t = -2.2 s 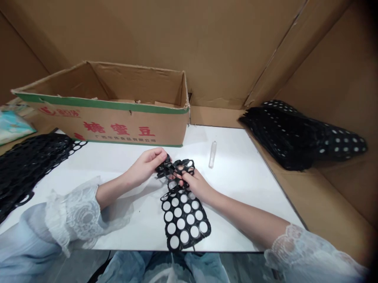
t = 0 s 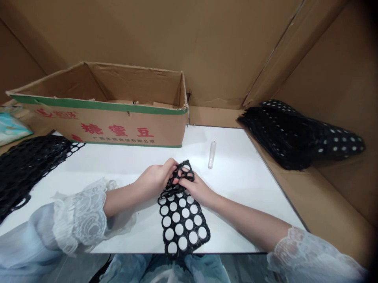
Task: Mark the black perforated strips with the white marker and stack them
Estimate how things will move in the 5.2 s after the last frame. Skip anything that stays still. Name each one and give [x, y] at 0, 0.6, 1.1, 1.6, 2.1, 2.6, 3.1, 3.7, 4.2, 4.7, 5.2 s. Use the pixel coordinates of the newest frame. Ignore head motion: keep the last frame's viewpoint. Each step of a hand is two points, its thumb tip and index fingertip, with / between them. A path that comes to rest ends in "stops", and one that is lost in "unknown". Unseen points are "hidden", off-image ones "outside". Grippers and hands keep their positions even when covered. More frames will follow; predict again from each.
black perforated strip: [181, 208] [185, 201] [189, 204] [188, 205] [188, 201] [184, 203] [185, 206] [185, 207] [184, 204] [168, 144] [182, 169]
small black ring: hidden [168, 157] [112, 72] hidden hidden hidden hidden hidden hidden hidden hidden
small black ring: hidden hidden hidden hidden hidden hidden hidden hidden hidden [153, 101] [109, 62]
left hand: [174, 167]/[177, 168] [172, 152]/[169, 161] [102, 69]/[105, 70] [155, 116]/[150, 116] [164, 140]/[169, 139] [147, 117]/[147, 114] [180, 164]/[179, 169] [178, 165]/[178, 174] [179, 161]/[177, 167] [142, 91]/[146, 101] [108, 38]/[89, 52]
right hand: [177, 180]/[176, 182] [181, 164]/[181, 174] [184, 160]/[185, 174] [183, 165]/[180, 173] [184, 166]/[183, 173] [183, 167]/[174, 171] [177, 175]/[175, 169] [180, 180]/[182, 176] [180, 174]/[181, 172] [162, 115]/[166, 129] [185, 147]/[189, 150]

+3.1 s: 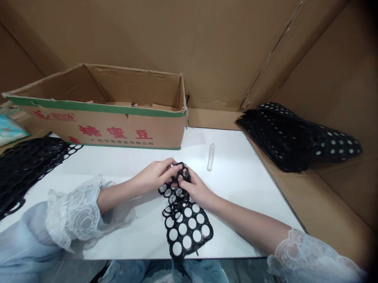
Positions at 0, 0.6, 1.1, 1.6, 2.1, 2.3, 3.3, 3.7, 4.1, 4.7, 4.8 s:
black perforated strip: [184, 210] [184, 210] [183, 207] [166, 147] [180, 172] [180, 186] [178, 192] [181, 194] [179, 194] [183, 194] [183, 197]
small black ring: hidden hidden hidden [151, 104] [108, 65] hidden hidden hidden hidden hidden hidden
left hand: [179, 167]/[178, 172] [176, 168]/[176, 176] [177, 164]/[175, 170] [140, 94]/[144, 104] [107, 41]/[87, 55] [123, 77]/[113, 70] unknown
right hand: [176, 178]/[173, 172] [179, 183]/[181, 179] [179, 177]/[180, 175] [161, 118]/[164, 132] [184, 150]/[188, 153] [182, 166]/[182, 169] [185, 168]/[184, 173] [185, 170]/[183, 173] [181, 171]/[181, 175] [187, 168]/[180, 168] [177, 178]/[175, 172]

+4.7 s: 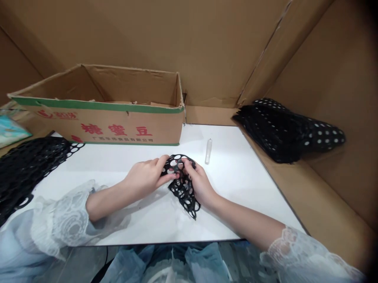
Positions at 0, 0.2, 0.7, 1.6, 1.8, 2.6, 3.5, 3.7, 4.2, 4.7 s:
black perforated strip: [182, 185] [183, 187] [183, 189] [179, 185] [180, 184] [179, 190] [181, 192] [180, 184] [175, 189] [146, 188]
left hand: [175, 177]/[169, 163] [171, 168]/[172, 158] [178, 177]/[178, 163] [105, 78]/[116, 85] [121, 71]/[112, 62] [163, 159]/[165, 161] [174, 168]/[173, 164] [161, 127]/[161, 129] [169, 149]/[173, 135] [124, 159]/[121, 167]
right hand: [186, 161]/[180, 161] [177, 169]/[175, 165] [178, 169]/[175, 174] [175, 169]/[177, 170] [180, 164]/[180, 168] [174, 172]/[173, 174] [178, 169]/[174, 169] [180, 167]/[178, 175] [171, 177]/[171, 178] [170, 198]/[169, 190]

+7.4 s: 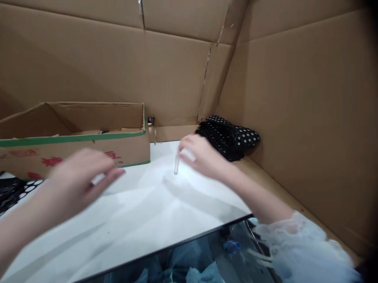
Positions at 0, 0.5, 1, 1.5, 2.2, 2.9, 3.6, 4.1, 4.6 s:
black perforated strip: hidden [234, 133] [240, 89] [159, 151] [158, 197] [154, 198] [156, 195] [150, 196] [148, 197]
white marker: [177, 162] [177, 162] [177, 162] [177, 162] [178, 163] [172, 163] [177, 174] [139, 175] [137, 178]
left hand: [114, 174]/[110, 176] [137, 195]/[137, 196] [138, 191]/[140, 183] [118, 170]/[143, 174] [121, 167]/[128, 170] [118, 189]/[120, 192] [117, 190]/[110, 198] [115, 185]/[113, 195] [115, 184]/[109, 194]
right hand: [181, 154]/[180, 155] [240, 142]/[246, 129] [242, 81]/[249, 78] [179, 154]/[176, 148] [178, 162]/[180, 157] [171, 171]/[173, 165] [168, 180]/[177, 177] [134, 171]/[135, 173] [132, 177]/[134, 178]

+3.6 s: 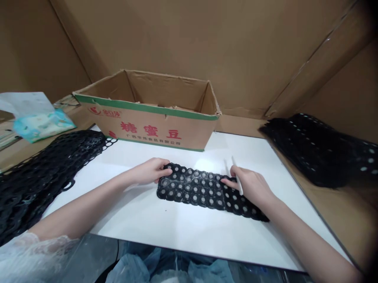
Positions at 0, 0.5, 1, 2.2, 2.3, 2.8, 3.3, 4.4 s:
white marker: [237, 176] [197, 163] [194, 166] [195, 161] [195, 160] [188, 160] [175, 163] [176, 162]
left hand: [173, 171]/[165, 175] [172, 166]/[167, 173] [172, 165]/[164, 172] [179, 167]/[176, 168] [179, 167]/[177, 167] [180, 166]/[183, 165] [181, 160]/[188, 163] [182, 157]/[192, 158]
right hand: [224, 179]/[233, 179] [193, 158]/[193, 161] [190, 163]/[191, 165] [199, 157]/[194, 162] [198, 157]/[195, 162] [192, 160]/[197, 163] [177, 175]/[183, 178] [175, 166]/[176, 173]

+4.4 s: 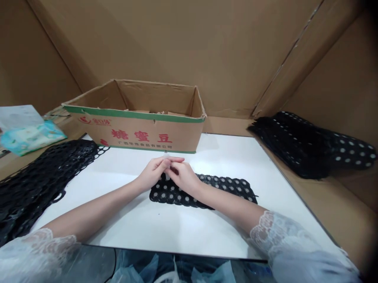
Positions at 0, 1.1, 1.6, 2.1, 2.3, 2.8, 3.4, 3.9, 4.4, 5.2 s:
white marker: [167, 166] [168, 165] [170, 164] [176, 164] [177, 162] [177, 164] [182, 176] [183, 179] [181, 178] [178, 179]
left hand: [172, 160]/[183, 161] [172, 161]/[182, 157] [172, 162]/[183, 158] [161, 156]/[161, 164] [164, 169]/[160, 170] [162, 176]/[163, 170] [164, 173]/[156, 176] [164, 170]/[154, 172] [166, 173]/[161, 177] [161, 173]/[151, 176]
right hand: [167, 169]/[168, 176] [167, 167]/[168, 175] [168, 168]/[167, 174] [174, 164]/[171, 163] [175, 165]/[173, 165] [174, 165]/[173, 173] [175, 173]/[177, 183] [175, 176]/[181, 185] [171, 172]/[176, 182] [174, 177]/[180, 185]

